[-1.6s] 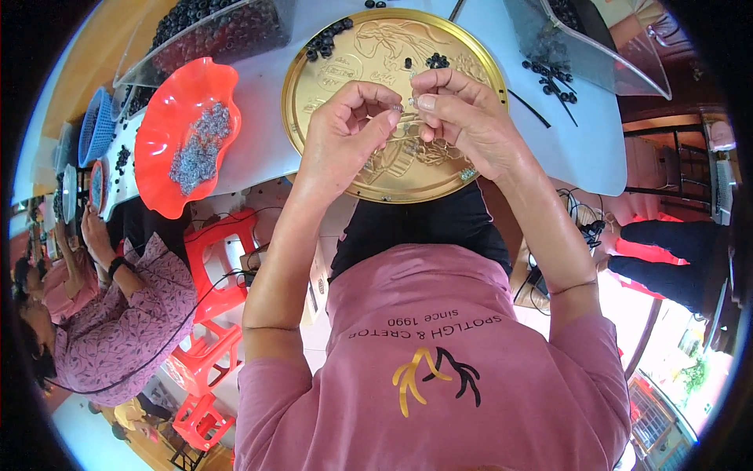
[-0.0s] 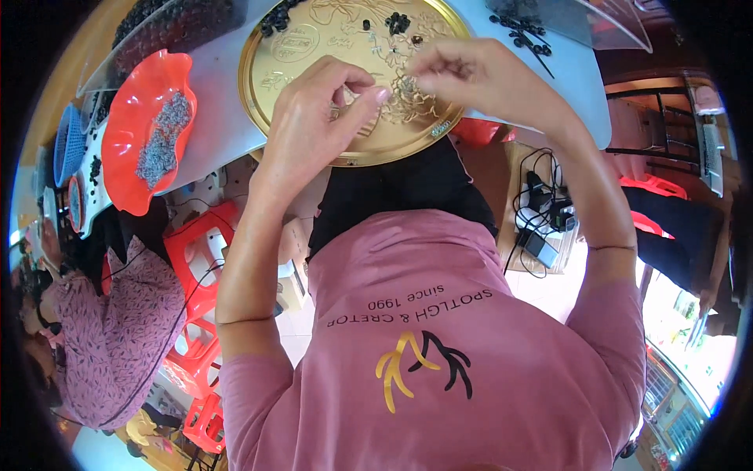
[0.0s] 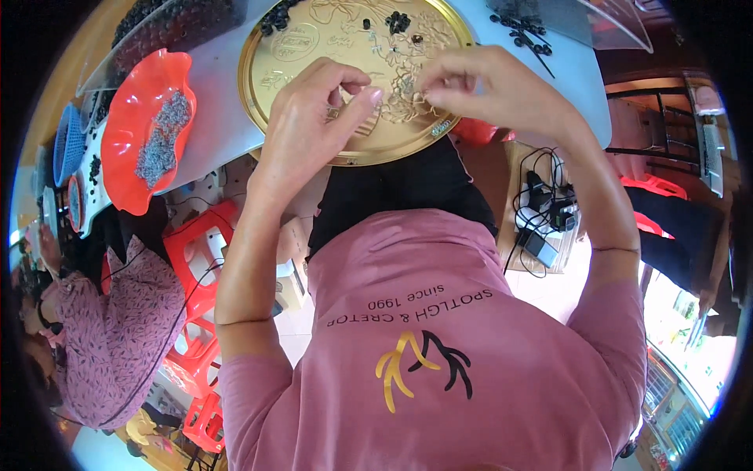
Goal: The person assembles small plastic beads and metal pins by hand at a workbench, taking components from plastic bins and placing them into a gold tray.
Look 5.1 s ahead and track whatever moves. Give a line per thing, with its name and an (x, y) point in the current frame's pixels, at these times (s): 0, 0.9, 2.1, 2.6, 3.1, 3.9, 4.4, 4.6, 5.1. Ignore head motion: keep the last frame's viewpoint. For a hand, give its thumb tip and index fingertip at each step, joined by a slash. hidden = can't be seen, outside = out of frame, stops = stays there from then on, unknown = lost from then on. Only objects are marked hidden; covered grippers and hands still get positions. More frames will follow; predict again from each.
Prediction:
small tangled metal spring cluster: (440, 128) hidden hidden (398, 55) (393, 62) (396, 61) (394, 60) (395, 64) (399, 48)
left hand: (374, 94)/(362, 84) (341, 91)/(337, 82) (393, 88)/(396, 65) (391, 69)/(387, 49) (388, 74)/(382, 58) (387, 70)/(390, 52) (381, 67)/(384, 57) (386, 69)/(391, 56) (380, 76)/(378, 61)
right hand: (436, 84)/(423, 77) (454, 138)/(453, 125) (437, 86)/(436, 81) (407, 56)/(398, 47) (407, 62)/(394, 49) (402, 58)/(390, 43) (407, 56)/(394, 46) (406, 58)/(394, 48) (415, 46)/(407, 33)

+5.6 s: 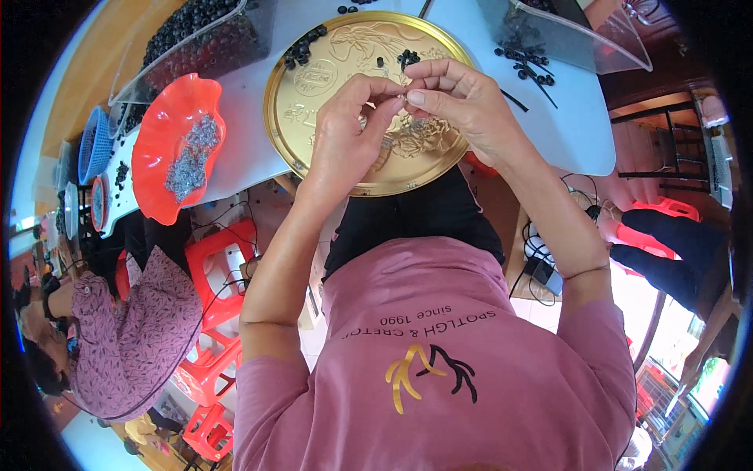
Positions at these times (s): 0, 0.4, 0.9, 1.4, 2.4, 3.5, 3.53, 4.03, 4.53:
small tangled metal spring cluster: hidden hidden hidden (296, 165) hidden (332, 116) (332, 115) (334, 106) (334, 105)
left hand: (396, 101)/(397, 90) (395, 103)/(392, 101) (329, 118)/(326, 107) (277, 178)/(277, 167) (279, 175)/(275, 163) (332, 127)/(323, 108) (331, 125)/(323, 107) (336, 117)/(326, 104) (327, 115)/(323, 104)
right hand: (414, 94)/(406, 76) (414, 103)/(408, 82) (416, 109)/(405, 91) (362, 137)/(363, 128) (311, 164)/(307, 154) (340, 105)/(339, 119) (341, 105)/(339, 118) (344, 100)/(341, 99) (342, 107)/(344, 100)

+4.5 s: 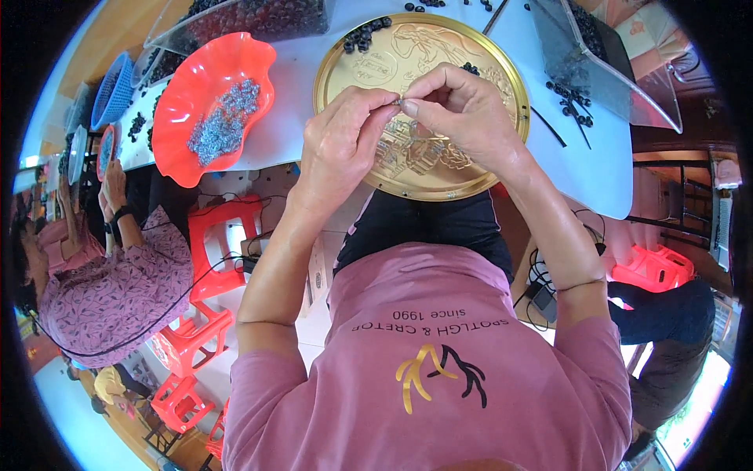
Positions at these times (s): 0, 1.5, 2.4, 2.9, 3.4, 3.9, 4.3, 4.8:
small tangled metal spring cluster: (400, 101) (407, 96) (410, 96) (406, 101) (415, 93) stops
left hand: (389, 108)/(389, 97) (401, 103)/(402, 96) (409, 104)/(403, 91) (410, 109)/(404, 97) (412, 107)/(415, 83) (406, 101)/(402, 89) (402, 98)/(404, 96) (408, 101)/(407, 97)
right hand: (408, 105)/(408, 98) (422, 98)/(411, 92) (420, 88)/(411, 99) (420, 85)/(411, 94) (432, 88)/(421, 75) (429, 91)/(424, 68) (423, 102)/(425, 71) (426, 90)/(424, 67)

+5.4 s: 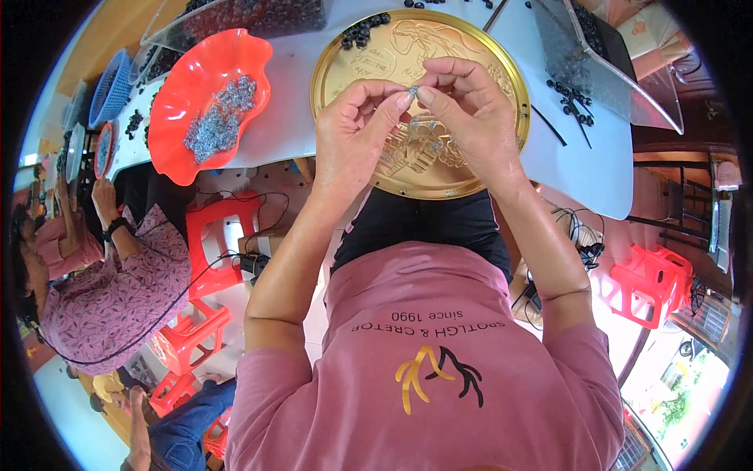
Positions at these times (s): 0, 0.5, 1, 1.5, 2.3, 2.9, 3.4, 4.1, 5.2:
small tangled metal spring cluster: (413, 91) (416, 93) (423, 103) (423, 96) (422, 95) (424, 96) (417, 86) (421, 87) (421, 97)
left hand: (407, 98)/(406, 90) (402, 96)/(417, 102) (412, 102)/(420, 107) (416, 98)/(419, 107) (414, 103)/(412, 91) (410, 90)/(417, 97) (409, 91)/(411, 83) (413, 93)/(411, 85) (408, 101)/(410, 91)
right hand: (425, 94)/(426, 66) (427, 96)/(427, 67) (434, 107)/(425, 75) (431, 104)/(425, 72) (432, 93)/(424, 71) (433, 102)/(425, 68) (433, 87)/(428, 69) (432, 91)/(427, 82) (430, 103)/(432, 91)

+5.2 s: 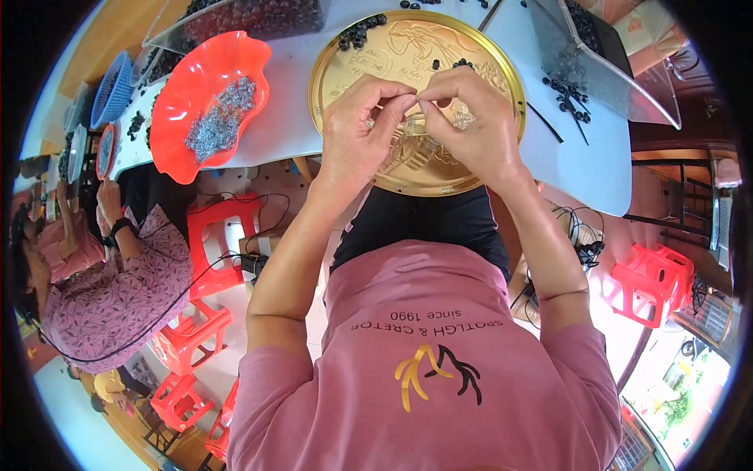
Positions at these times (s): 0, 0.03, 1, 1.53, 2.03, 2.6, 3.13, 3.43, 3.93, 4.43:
small tangled metal spring cluster: (418, 97) (416, 97) (421, 77) (424, 64) (431, 69) (438, 71) (445, 64) (441, 66) (443, 68) (450, 72)
left hand: (405, 101)/(406, 91) (404, 101)/(405, 92) (416, 60)/(418, 77) (415, 71)/(418, 57) (424, 79)/(423, 73) (434, 78)/(435, 66) (432, 65)/(438, 63) (431, 68)/(438, 54) (430, 71)/(431, 65) (430, 93)/(430, 76)
right hand: (426, 103)/(428, 90) (426, 103)/(429, 90) (431, 77)/(431, 70) (438, 55)/(428, 61) (445, 67)/(441, 59) (450, 74)/(445, 71) (455, 64)/(448, 57) (454, 65)/(444, 65) (456, 76)/(456, 69) (463, 72)/(459, 70)

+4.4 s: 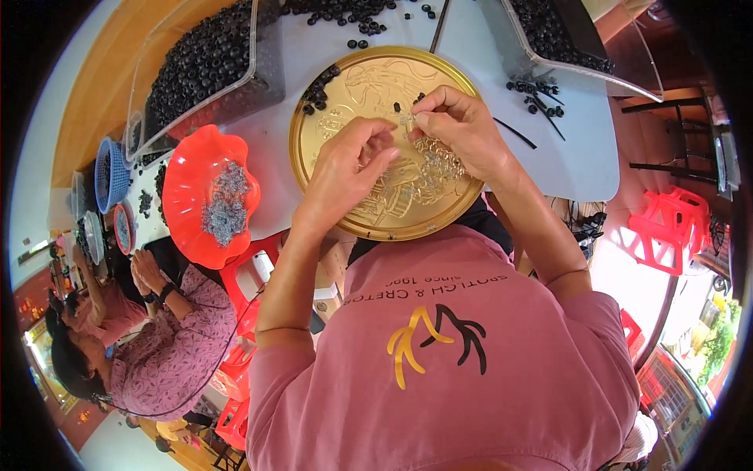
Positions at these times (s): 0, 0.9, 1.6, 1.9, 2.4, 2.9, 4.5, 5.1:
round black plastic bead: hidden hidden hidden hidden hidden (348, 99) (330, 180) (366, 157)
left hand: (394, 149)/(390, 131) (337, 145)/(332, 132) (335, 140)/(330, 124) (336, 157)/(341, 144) (339, 176)/(338, 162) (319, 158)/(319, 143) (328, 189)/(324, 172) (367, 167)/(362, 150)
right hand: (420, 117)/(416, 114) (416, 145)/(410, 138) (450, 90)/(445, 82) (429, 90)/(426, 85) (325, 108)/(322, 99) (341, 104)/(344, 97) (381, 159)/(377, 152) (378, 157)/(375, 146)

